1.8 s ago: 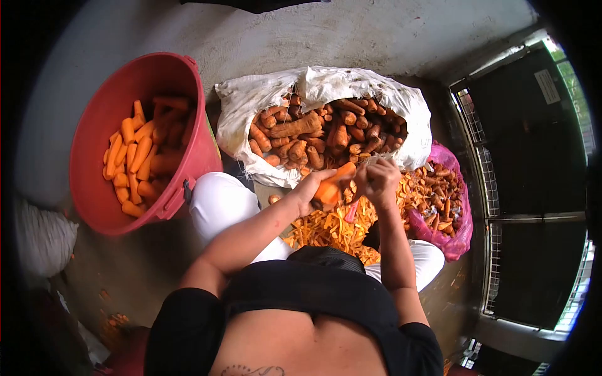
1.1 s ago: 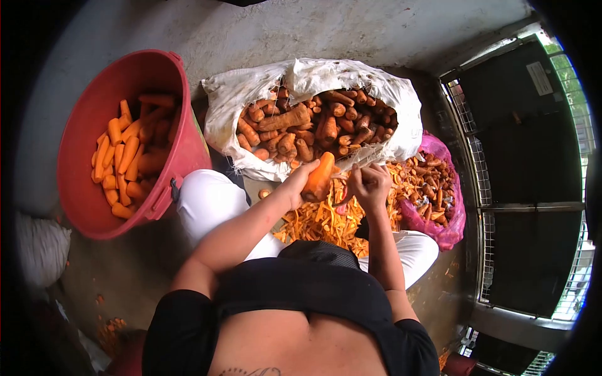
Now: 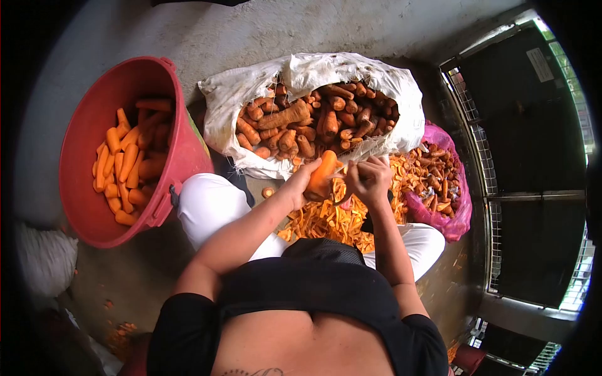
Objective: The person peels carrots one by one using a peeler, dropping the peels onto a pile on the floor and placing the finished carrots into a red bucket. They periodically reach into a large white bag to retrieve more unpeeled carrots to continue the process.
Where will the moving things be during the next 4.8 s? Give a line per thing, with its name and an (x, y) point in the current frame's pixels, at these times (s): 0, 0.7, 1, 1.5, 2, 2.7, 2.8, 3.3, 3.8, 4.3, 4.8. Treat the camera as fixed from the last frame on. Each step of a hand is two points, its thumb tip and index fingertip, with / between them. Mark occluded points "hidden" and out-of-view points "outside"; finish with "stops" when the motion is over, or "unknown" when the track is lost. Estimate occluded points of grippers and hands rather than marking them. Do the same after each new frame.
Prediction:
metal Y-shaped peeler: (342, 187) (338, 162) (385, 156) (329, 191) (363, 157) (329, 191) (328, 190) (365, 163) (330, 192) (371, 162) (329, 192)
right hand: (353, 165)/(358, 177) (348, 148)/(348, 160) (400, 145)/(398, 153) (340, 166)/(350, 179) (372, 143)/(376, 153) (338, 165)/(348, 177) (338, 162)/(347, 175) (378, 152)/(377, 164) (339, 164)/(348, 176) (383, 152)/(378, 162) (342, 167)/(351, 179)

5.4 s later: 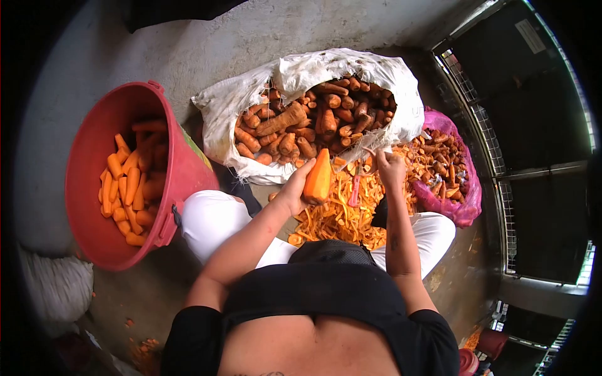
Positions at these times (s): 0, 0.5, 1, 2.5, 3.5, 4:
large thick carrot: (318, 178) (321, 185) (318, 179) (319, 184) (321, 187) (326, 169)
metal Y-shaped peeler: (370, 160) (345, 157) (339, 188) (347, 153) (366, 152) hidden
left hand: (313, 158)/(329, 170) (318, 167)/(331, 175) (315, 160)/(329, 166) (317, 164)/(329, 175) (317, 165)/(335, 177) (319, 147)/(346, 165)
right hand: (379, 150)/(375, 159) (359, 140)/(362, 155) (350, 165)/(354, 177) (361, 140)/(361, 154) (375, 142)/(379, 157) (367, 179)/(367, 193)

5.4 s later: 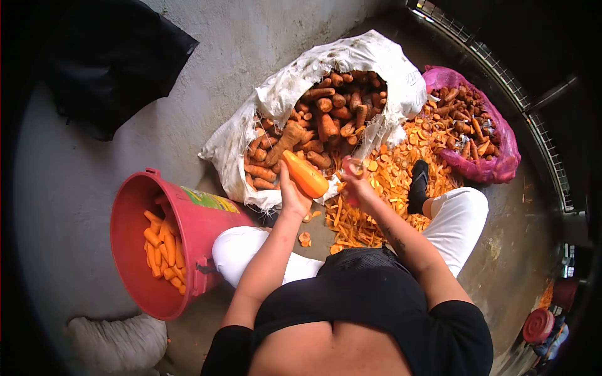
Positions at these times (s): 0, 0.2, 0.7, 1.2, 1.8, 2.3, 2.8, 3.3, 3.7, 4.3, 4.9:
large thick carrot: (305, 175) (308, 178) (324, 191) (323, 192) (312, 189) (312, 192) (314, 191) (314, 191) (316, 189) (317, 193) (317, 195)
metal Y-shaped peeler: (354, 168) (342, 171) (354, 157) (368, 177) (362, 207) (353, 209) (350, 208) stops
pink-handled knife: (352, 193) (335, 194) (352, 163) (353, 168) (350, 205) (340, 205) stops
left hand: (278, 161)/(301, 159) (273, 170)/(297, 160) (314, 184)/(331, 184) (331, 216)/(322, 181) (314, 198)/(305, 183) (313, 200)/(307, 185) (313, 200)/(307, 187) (313, 201)/(307, 188) (312, 198)/(306, 184) (314, 202)/(309, 191) (318, 207)/(312, 194)
right hand: (343, 176)/(354, 166) (329, 175)/(323, 177) (344, 157)/(340, 153) (356, 181)/(356, 175) (352, 205)/(352, 199) (344, 210)/(345, 204) (343, 209)/(344, 205) (342, 208)/(343, 203) (342, 207)/(345, 206) (342, 208)/(348, 211) (342, 205)/(349, 213)

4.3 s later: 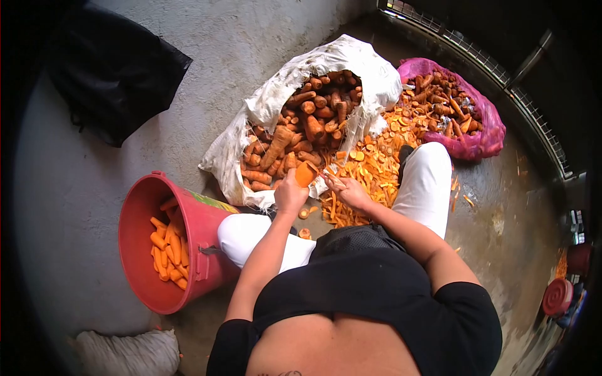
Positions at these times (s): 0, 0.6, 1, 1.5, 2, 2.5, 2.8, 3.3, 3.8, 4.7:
metal Y-shaped peeler: (335, 181) (335, 181) (334, 183) (335, 183) (337, 185) (337, 186) (336, 183) (344, 182) (351, 181) (333, 183)
pink-handled knife: (324, 175) (322, 175) (321, 176) (323, 178) (324, 179) (324, 181) (323, 178) (370, 159) (341, 160) (320, 174)
left hand: (302, 183)/(296, 174) (307, 188)/(300, 177) (310, 189)/(302, 179) (313, 194)/(307, 182) (313, 195)/(308, 180) (311, 198)/(309, 184) (308, 198)/(309, 189) (315, 201)/(316, 183) (296, 183)/(289, 164) (299, 174)/(292, 166)
right hand: (327, 184)/(335, 189) (327, 182)/(337, 191) (326, 184)/(335, 191) (329, 188)/(335, 192) (329, 189)/(335, 188) (332, 190)/(336, 189) (331, 189)/(335, 186) (370, 161)/(370, 160) (346, 163)/(348, 175) (324, 182)/(323, 176)

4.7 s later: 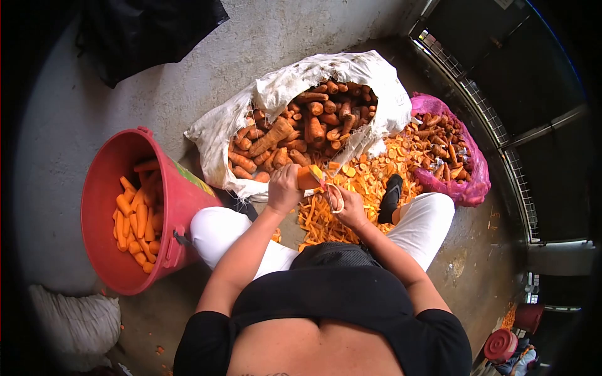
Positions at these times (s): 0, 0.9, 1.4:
pink-handled knife: (325, 185) (334, 189) (348, 181)
left hand: (302, 178)/(298, 169) (318, 191)/(309, 177) (301, 182)/(289, 162)
right hand: (327, 195)/(326, 189) (337, 198)/(343, 199) (349, 185)/(349, 189)

